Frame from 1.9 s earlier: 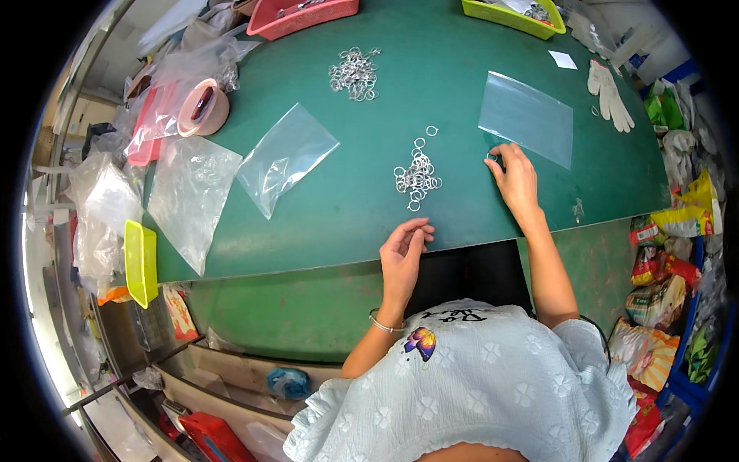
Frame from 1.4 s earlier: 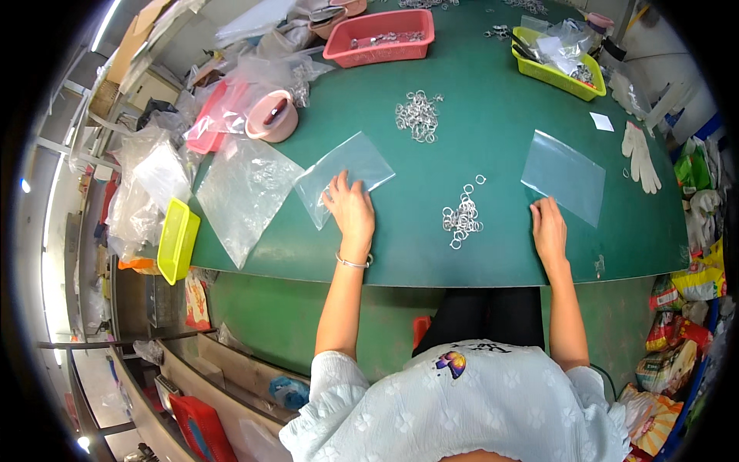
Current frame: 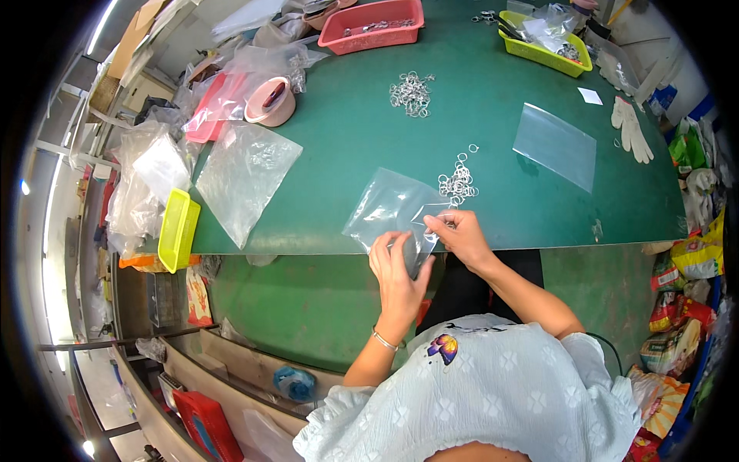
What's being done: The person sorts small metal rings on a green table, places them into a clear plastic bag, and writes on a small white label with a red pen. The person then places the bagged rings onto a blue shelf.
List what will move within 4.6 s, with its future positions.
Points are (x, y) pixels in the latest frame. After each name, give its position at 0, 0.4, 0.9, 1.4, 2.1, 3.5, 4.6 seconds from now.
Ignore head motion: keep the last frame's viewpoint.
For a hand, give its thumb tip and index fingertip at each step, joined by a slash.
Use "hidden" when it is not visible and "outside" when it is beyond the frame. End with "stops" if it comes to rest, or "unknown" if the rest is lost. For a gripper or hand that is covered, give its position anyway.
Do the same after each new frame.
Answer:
clear plastic bag: (395, 215) (400, 205) (374, 193) (388, 190) (391, 197) stops
left hand: (420, 260)/(409, 238) (396, 248)/(389, 239) (381, 228)/(376, 224) (399, 231)/(396, 228) (388, 227)/(386, 222) (398, 234)/(394, 229) (398, 229)/(395, 224)
right hand: (429, 221)/(432, 234) (419, 240)/(434, 240) (427, 230)/(424, 248) (410, 213)/(402, 189) (461, 189)/(461, 183) (430, 236)/(423, 225) (437, 219)/(438, 211)

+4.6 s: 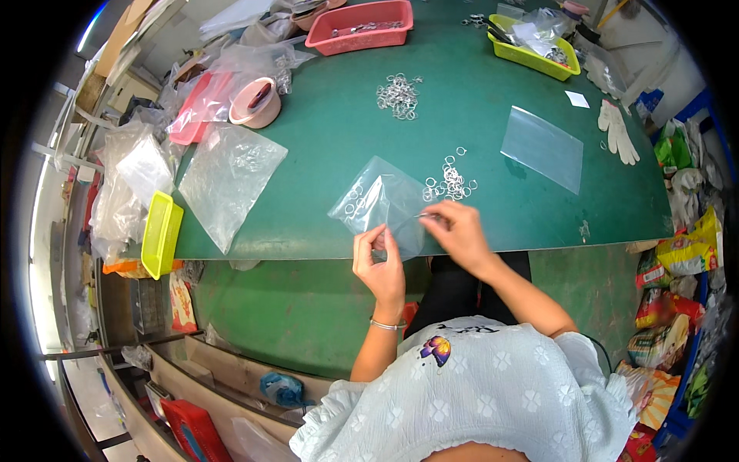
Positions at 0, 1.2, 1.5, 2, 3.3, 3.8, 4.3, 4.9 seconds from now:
right hand: (425, 221)/(426, 213) (453, 190)/(455, 185) (457, 188)/(459, 185) (454, 191)/(457, 189) (471, 183)/(475, 180) (475, 177)/(474, 169) (471, 180)/(470, 176) (412, 235)/(405, 220)

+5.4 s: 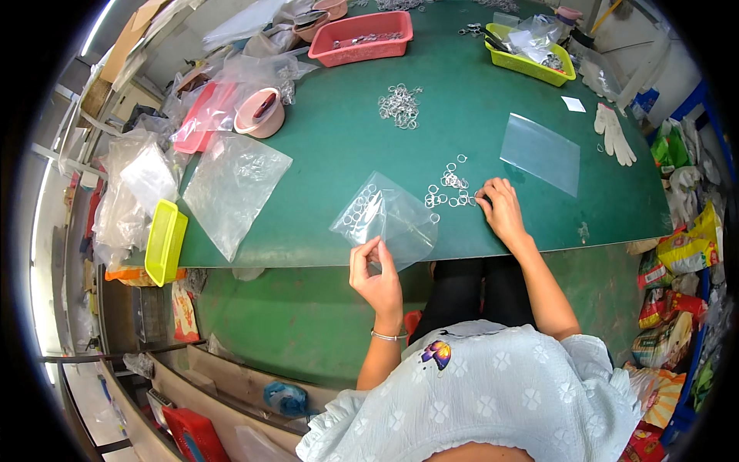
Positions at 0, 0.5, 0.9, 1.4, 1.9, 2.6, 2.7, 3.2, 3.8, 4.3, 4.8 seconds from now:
right hand: (477, 202)/(481, 195) (472, 203)/(476, 198) (462, 209)/(463, 204) (457, 209)/(457, 199) (466, 200)/(465, 191) (424, 243)/(416, 234) (413, 240)/(405, 230) (469, 204)/(471, 199) (454, 210)/(455, 204) (427, 231)/(425, 224) (446, 205)/(448, 199)

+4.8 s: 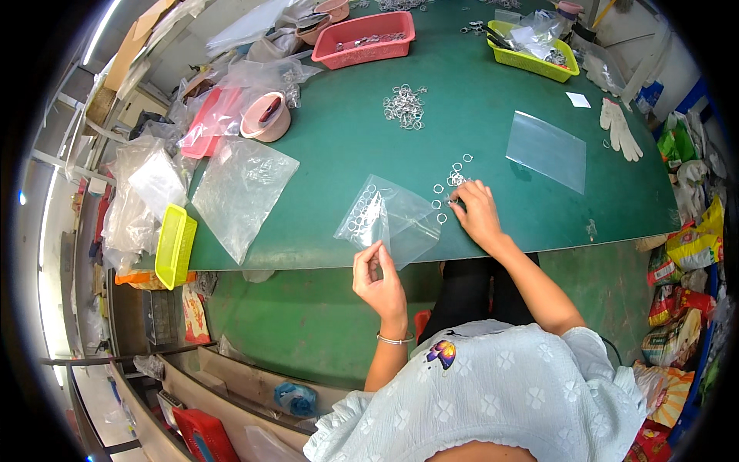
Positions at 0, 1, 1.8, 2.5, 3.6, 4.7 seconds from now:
right hand: (454, 205)/(456, 199) (462, 213)/(463, 209) (444, 221)/(448, 213) (431, 230)/(432, 222) (493, 186)/(492, 182) (457, 220)/(459, 210)

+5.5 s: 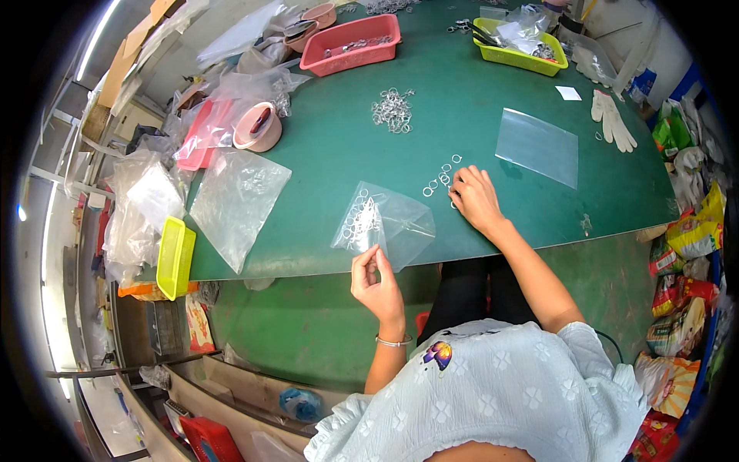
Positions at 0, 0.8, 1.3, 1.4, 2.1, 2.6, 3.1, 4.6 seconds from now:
bunch of small metal rings: (442, 180) (362, 225) stops
right hand: (453, 195)/(456, 191) (459, 206)/(462, 195) (477, 193)/(472, 191) (472, 200)/(467, 198) (477, 207)/(480, 201) (465, 202)/(467, 198) (415, 243)/(416, 234) (424, 220)/(423, 210)

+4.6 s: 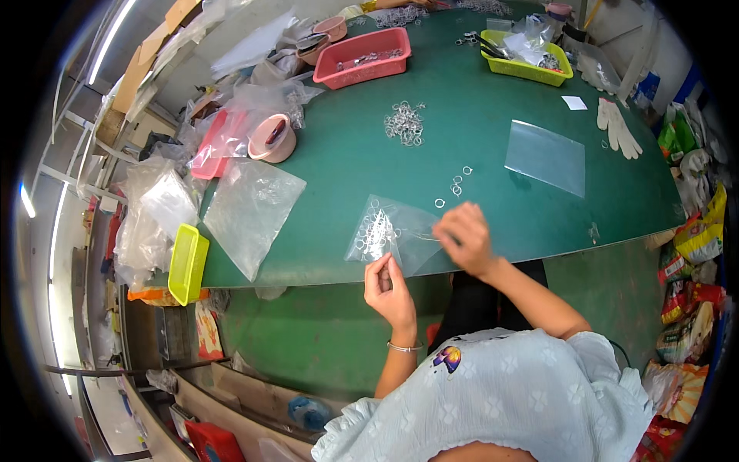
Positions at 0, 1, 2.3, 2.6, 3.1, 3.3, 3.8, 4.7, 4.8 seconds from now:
clear plastic bag: (391, 232) (395, 233) (396, 233) (398, 233) (398, 233) (398, 232) (400, 230) (341, 169) (326, 146)
left hand: (394, 261)/(391, 254) (393, 261)/(391, 254) (396, 260)/(394, 253) (395, 261)/(393, 254) (397, 259)/(395, 252) (398, 258)/(396, 251) (398, 257)/(395, 250) (289, 159)/(285, 153) (268, 142)/(266, 136)
right hand: (438, 229)/(437, 220) (461, 196)/(465, 192) (456, 219)/(457, 211) (451, 213)/(454, 202) (468, 190)/(470, 188) (451, 227)/(457, 223) (470, 176)/(470, 170) (503, 183)/(501, 179) (531, 163)/(529, 160)

